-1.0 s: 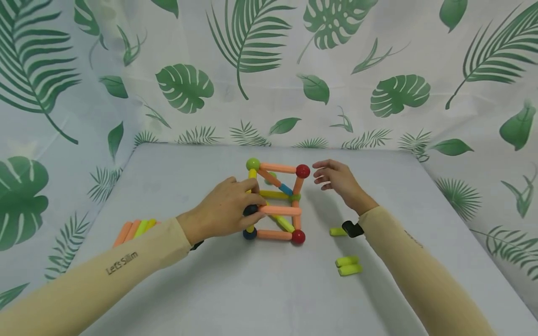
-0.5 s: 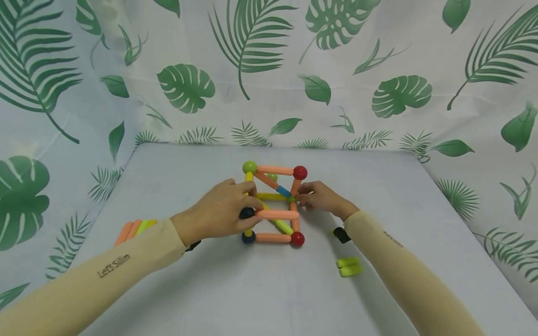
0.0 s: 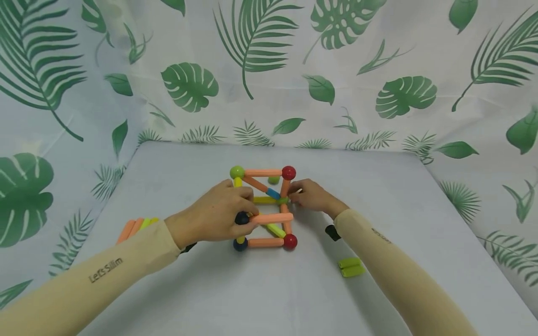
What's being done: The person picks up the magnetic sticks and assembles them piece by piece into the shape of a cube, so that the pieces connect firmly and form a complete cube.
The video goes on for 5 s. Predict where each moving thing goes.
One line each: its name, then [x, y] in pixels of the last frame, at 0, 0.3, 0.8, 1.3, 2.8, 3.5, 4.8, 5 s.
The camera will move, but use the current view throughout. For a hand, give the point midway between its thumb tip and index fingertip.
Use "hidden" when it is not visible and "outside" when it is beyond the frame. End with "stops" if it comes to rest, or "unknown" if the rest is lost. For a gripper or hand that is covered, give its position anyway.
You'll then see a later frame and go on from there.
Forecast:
magnetic stick cube frame: [264, 208] [264, 208] [263, 208] [264, 209] [264, 207] [263, 184] stops
green magnetic ball: [273, 179] [274, 180] [289, 190] [305, 201] [303, 218] [295, 189] stops
left hand: [265, 222] [264, 223] [264, 222] [264, 223] [267, 220] [264, 190] [261, 186] [261, 186]
right hand: [296, 194] [293, 182] [306, 180] [310, 204] [294, 241] [292, 217] [171, 264] [170, 260]

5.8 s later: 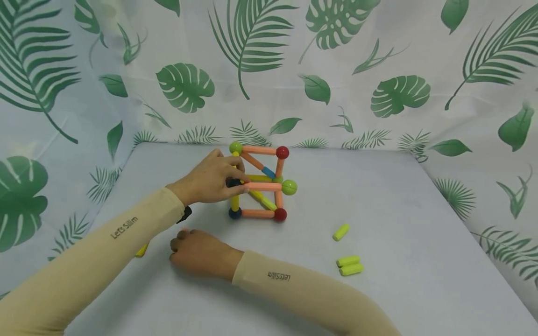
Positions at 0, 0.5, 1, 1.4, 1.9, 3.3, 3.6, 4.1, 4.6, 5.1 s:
magnetic stick cube frame: [259, 183] [259, 183] [259, 183] [259, 184] [259, 183] [276, 195] stops
green magnetic ball: [289, 188] [289, 187] [288, 186] [288, 187] [289, 188] [311, 201] stops
long orange magnetic stick: [201, 256] [233, 262] [287, 210] [284, 203] [284, 204] [303, 217] stops
short lime magnetic stick: [340, 232] [340, 232] [340, 232] [340, 232] [340, 232] [340, 232] [340, 232] [340, 232] [343, 237] [299, 245]
left hand: [258, 188] [258, 188] [256, 188] [256, 188] [252, 184] [268, 201] stops
right hand: [192, 258] [243, 261] [294, 209] [291, 203] [290, 216] [307, 230] [307, 231] [337, 225] [347, 241] [300, 246]

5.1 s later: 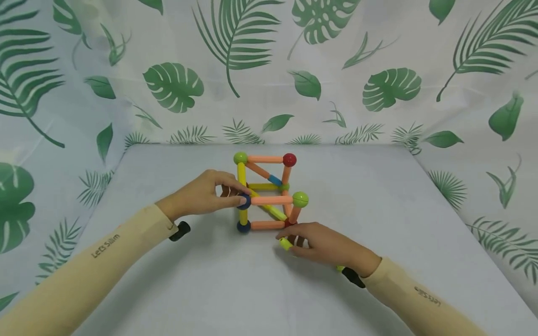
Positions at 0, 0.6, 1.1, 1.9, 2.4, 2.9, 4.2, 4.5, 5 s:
short lime magnetic stick: [286, 244] [255, 221] stops
long yellow magnetic stick: [132, 253] [132, 253] [132, 253] [132, 253] [132, 253] [132, 253] [230, 257] [267, 231] [274, 211]
right hand: [292, 244] [263, 220] [266, 218] [197, 277] [160, 260] [155, 258] [242, 261] [279, 230] [286, 211]

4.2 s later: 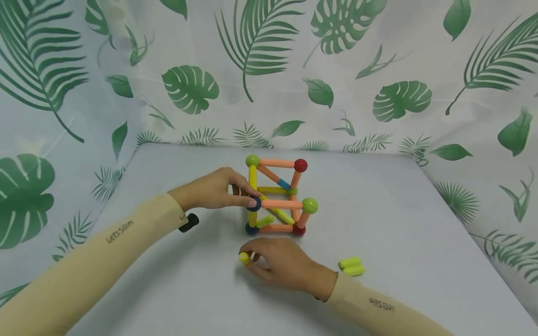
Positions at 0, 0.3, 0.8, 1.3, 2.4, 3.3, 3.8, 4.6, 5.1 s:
long yellow magnetic stick: [245, 258] [282, 233] [288, 213] [290, 231] [294, 235] [294, 217] stops
right hand: [253, 262] [291, 233] [297, 214] [297, 230] [296, 240] [298, 220] [295, 219] [313, 218] [315, 202]

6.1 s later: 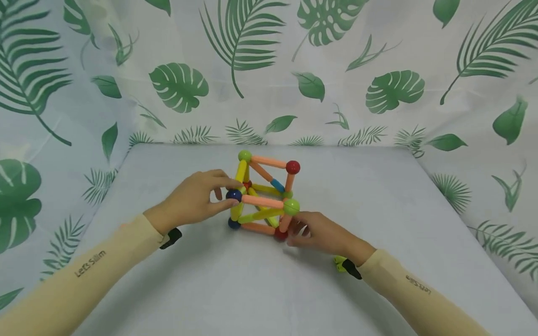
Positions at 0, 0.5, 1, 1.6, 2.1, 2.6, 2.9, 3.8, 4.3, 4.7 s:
magnetic stick cube frame: [264, 195] [255, 189] [266, 184] stops
green magnetic ball: [292, 206] [260, 204] [248, 194] [244, 193] [241, 190] stops
long orange magnetic stick: [286, 222] [258, 219] [246, 209] [242, 209] [239, 206] stops
short lime magnetic stick: [246, 219] [230, 201] hidden hidden hidden hidden hidden hidden hidden hidden
long yellow magnetic stick: [267, 214] [243, 203] hidden hidden hidden hidden hidden hidden hidden hidden
long lime magnetic stick: hidden [130, 245] [130, 245] [130, 245] [130, 245] [130, 245] [144, 240] [229, 267] stops
long orange magnetic stick: hidden hidden hidden hidden hidden [111, 249] [126, 249] [210, 265] stops
long orange magnetic stick: hidden hidden hidden hidden hidden [120, 244] [136, 245] [221, 266] [221, 266] [220, 272]
left hand: [249, 196] [233, 171] [245, 153] [256, 193] [243, 183] [154, 214] [162, 229] [243, 210] [258, 192] [255, 190]
right hand: [294, 236] [294, 193] [297, 205] [295, 213] [293, 213] [313, 220] [313, 221] [313, 239] [255, 255] [242, 258]

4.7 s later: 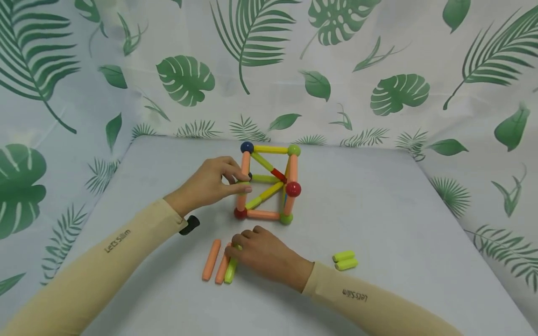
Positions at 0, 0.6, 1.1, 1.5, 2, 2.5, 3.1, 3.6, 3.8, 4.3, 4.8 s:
long lime magnetic stick: [232, 266] [257, 266] [265, 187] stops
right hand: [245, 254] [275, 260] [279, 189] [280, 186] [276, 193] [269, 268] [334, 256] [349, 248] [348, 247] [337, 246] [296, 243]

